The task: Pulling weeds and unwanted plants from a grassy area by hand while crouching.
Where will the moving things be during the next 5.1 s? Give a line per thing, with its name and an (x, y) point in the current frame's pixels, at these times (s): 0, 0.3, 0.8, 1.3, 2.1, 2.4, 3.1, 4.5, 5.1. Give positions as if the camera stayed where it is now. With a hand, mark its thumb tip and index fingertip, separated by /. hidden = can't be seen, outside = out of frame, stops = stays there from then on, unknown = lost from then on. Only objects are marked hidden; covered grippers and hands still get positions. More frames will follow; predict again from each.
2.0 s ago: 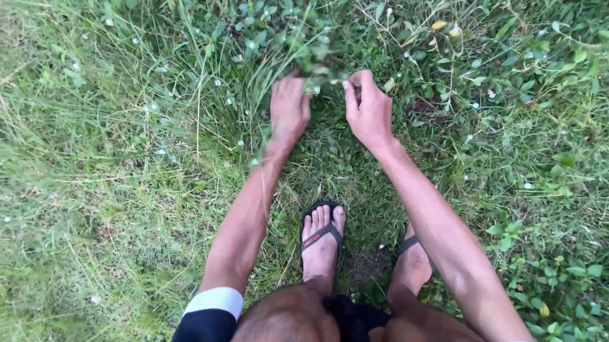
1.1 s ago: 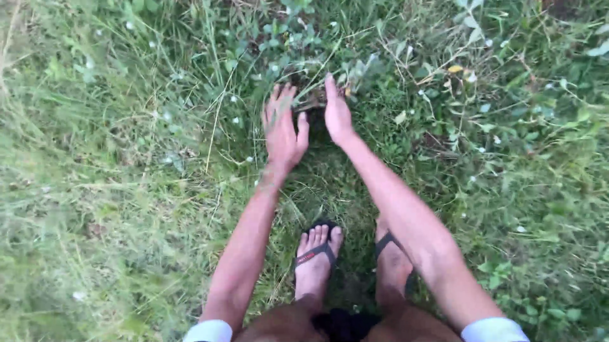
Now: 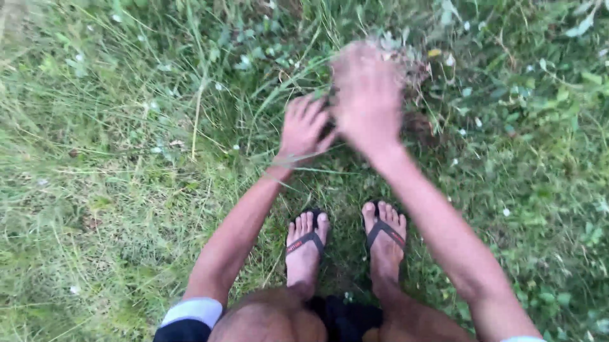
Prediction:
large weed clump with tangled roots: (400, 65) (433, 68) (433, 68) (433, 68) (433, 68) (433, 68) (430, 74) (424, 45) (456, 50)
left hand: (340, 129)/(330, 110) (303, 129)/(285, 96) (315, 141)/(313, 122) (311, 108)/(305, 76) (332, 152)/(326, 149) (367, 164)/(368, 131) (397, 168)/(401, 154) (434, 102)/(409, 51) (469, 130)/(456, 113)
right hand: (347, 89)/(339, 52) (349, 104)/(347, 79) (312, 88)/(305, 75) (332, 94)/(314, 97) (349, 133)/(349, 140) (386, 130)/(385, 98) (396, 202)/(403, 196) (448, 148)/(453, 139) (487, 113)/(496, 113)

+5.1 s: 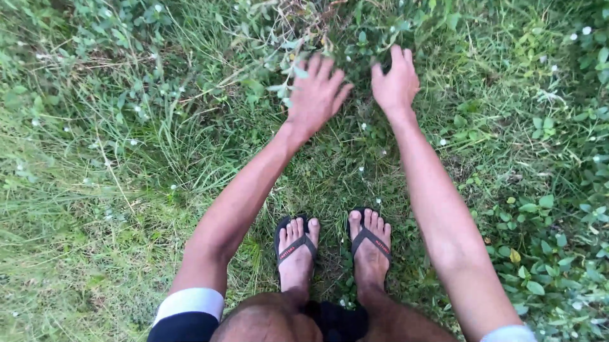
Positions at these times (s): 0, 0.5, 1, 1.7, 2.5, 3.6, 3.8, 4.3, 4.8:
large weed clump with tangled roots: (300, 21) (295, 24) (299, 42) (312, 54) (371, 31) (430, 34) stops
left hand: (353, 83)/(337, 73) (316, 83)/(320, 72) (337, 113)/(343, 109) (281, 84)/(274, 67) (322, 132)/(308, 92) (354, 98)/(353, 93) (337, 89)/(333, 99) (319, 97)/(317, 95) (344, 103)/(343, 96)
right hand: (374, 60)/(382, 55) (381, 80)/(382, 71) (349, 96)/(350, 89) (285, 107)/(277, 96) (427, 32)/(427, 44) (374, 70)/(374, 70) (360, 103)/(359, 100) (337, 100)/(344, 96) (353, 108)/(352, 105)

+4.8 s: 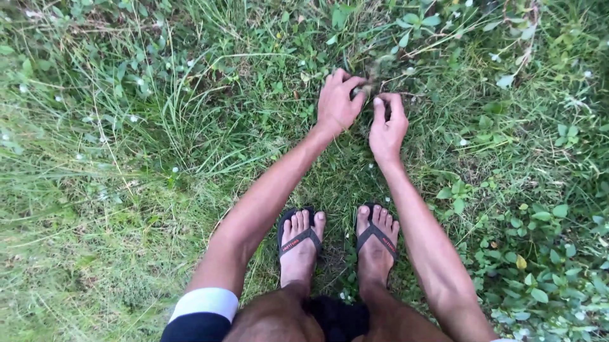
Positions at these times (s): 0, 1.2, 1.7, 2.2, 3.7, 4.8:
thin weed stem with pale leaves: hidden hidden hidden hidden (395, 118) (336, 110)
left hand: (365, 94)/(365, 85) (372, 65)/(376, 67) (368, 135)/(364, 136) (339, 129)/(336, 126) (362, 141)/(367, 129) (337, 91)/(342, 92)
right hand: (377, 100)/(377, 97) (376, 98)/(378, 98) (372, 100)/(372, 99) (329, 126)/(327, 124) (411, 125)/(411, 113) (345, 114)/(342, 117)

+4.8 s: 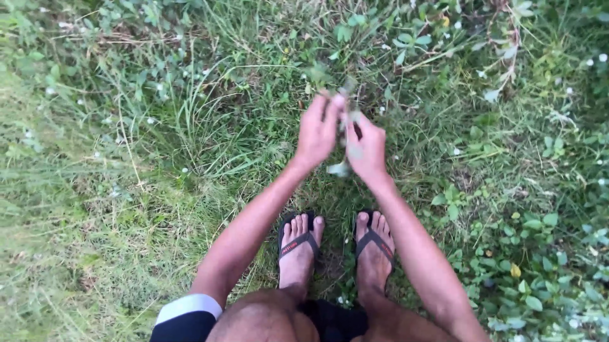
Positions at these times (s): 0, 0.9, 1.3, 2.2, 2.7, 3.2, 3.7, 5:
thin weed stem with pale leaves: (338, 119) (256, 66) (300, 58) hidden hidden hidden hidden hidden
small leafy weed tuft: hidden hidden hidden hidden (386, 117) (406, 102) (426, 36) hidden
left hand: (339, 102)/(344, 103) (273, 96)/(278, 102) (311, 89)/(308, 103) (334, 92)/(319, 90) (353, 124)/(354, 116) (358, 125)/(356, 123) (363, 122)/(360, 120) (355, 124)/(355, 114)
right hand: (346, 123)/(343, 126) (340, 86)/(337, 90) (338, 57)/(344, 52) (372, 59)/(382, 14) (378, 133)/(384, 122) (391, 117)/(391, 113) (392, 109)/(423, 73) (389, 115)/(390, 108)

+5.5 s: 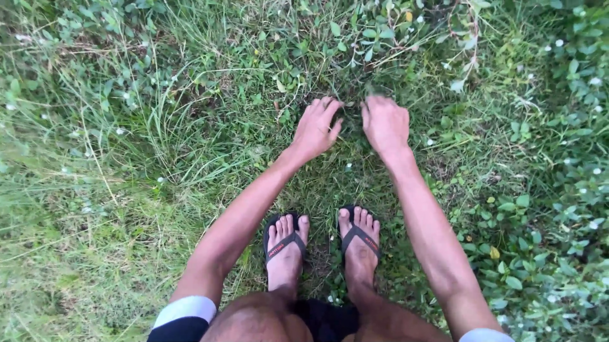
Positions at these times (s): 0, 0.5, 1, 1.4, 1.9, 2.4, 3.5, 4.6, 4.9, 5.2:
bunch of bright green leafy sprigs: hidden hidden hidden hidden hidden (430, 189) (430, 189) (427, 133) (415, 117) (420, 125)
left hand: (340, 121)/(345, 108) (353, 113)/(349, 127) (331, 119)/(334, 108) (304, 107)/(307, 99) (346, 144)/(346, 122) (411, 193)/(427, 169) (433, 138)/(435, 119) (428, 139)/(430, 139) (422, 125)/(422, 125) (430, 133)/(426, 129)
right hand: (360, 107)/(366, 112) (329, 105)/(352, 64) (348, 115)/(349, 106) (351, 164)/(356, 145) (363, 120)/(365, 115) (455, 185)/(454, 179) (480, 153)/(498, 133) (490, 155)/(475, 173) (433, 155)/(453, 146) (453, 116)/(469, 111)

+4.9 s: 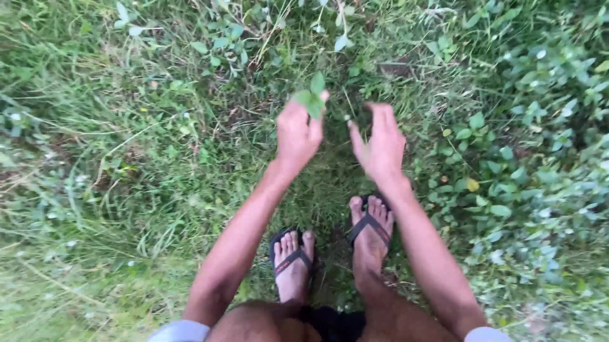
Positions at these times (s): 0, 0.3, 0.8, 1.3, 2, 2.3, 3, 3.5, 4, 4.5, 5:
bunch of bright green leafy sprigs: (312, 97) (322, 102) (323, 82) (297, 80) (330, 127) (335, 130) (329, 61) (315, 84) stops
left hand: (318, 105)/(321, 103) (327, 111)/(327, 105) (331, 92)/(336, 88) (302, 101)/(310, 103) (315, 137)/(325, 125) (313, 141)/(321, 129) (266, 112)/(273, 107) (236, 180)/(234, 179) (185, 213)/(186, 211) (146, 187)/(131, 180) (152, 154)/(153, 148)
right hand: (349, 125)/(363, 107) (354, 73)/(367, 58) (371, 50)/(368, 47) (354, 98)/(356, 100) (353, 73)/(352, 74) (299, 112)/(296, 95) (346, 79)/(335, 97) (245, 180)/(243, 164) (164, 174)/(172, 173) (161, 163)/(157, 157) (125, 117)/(98, 92)

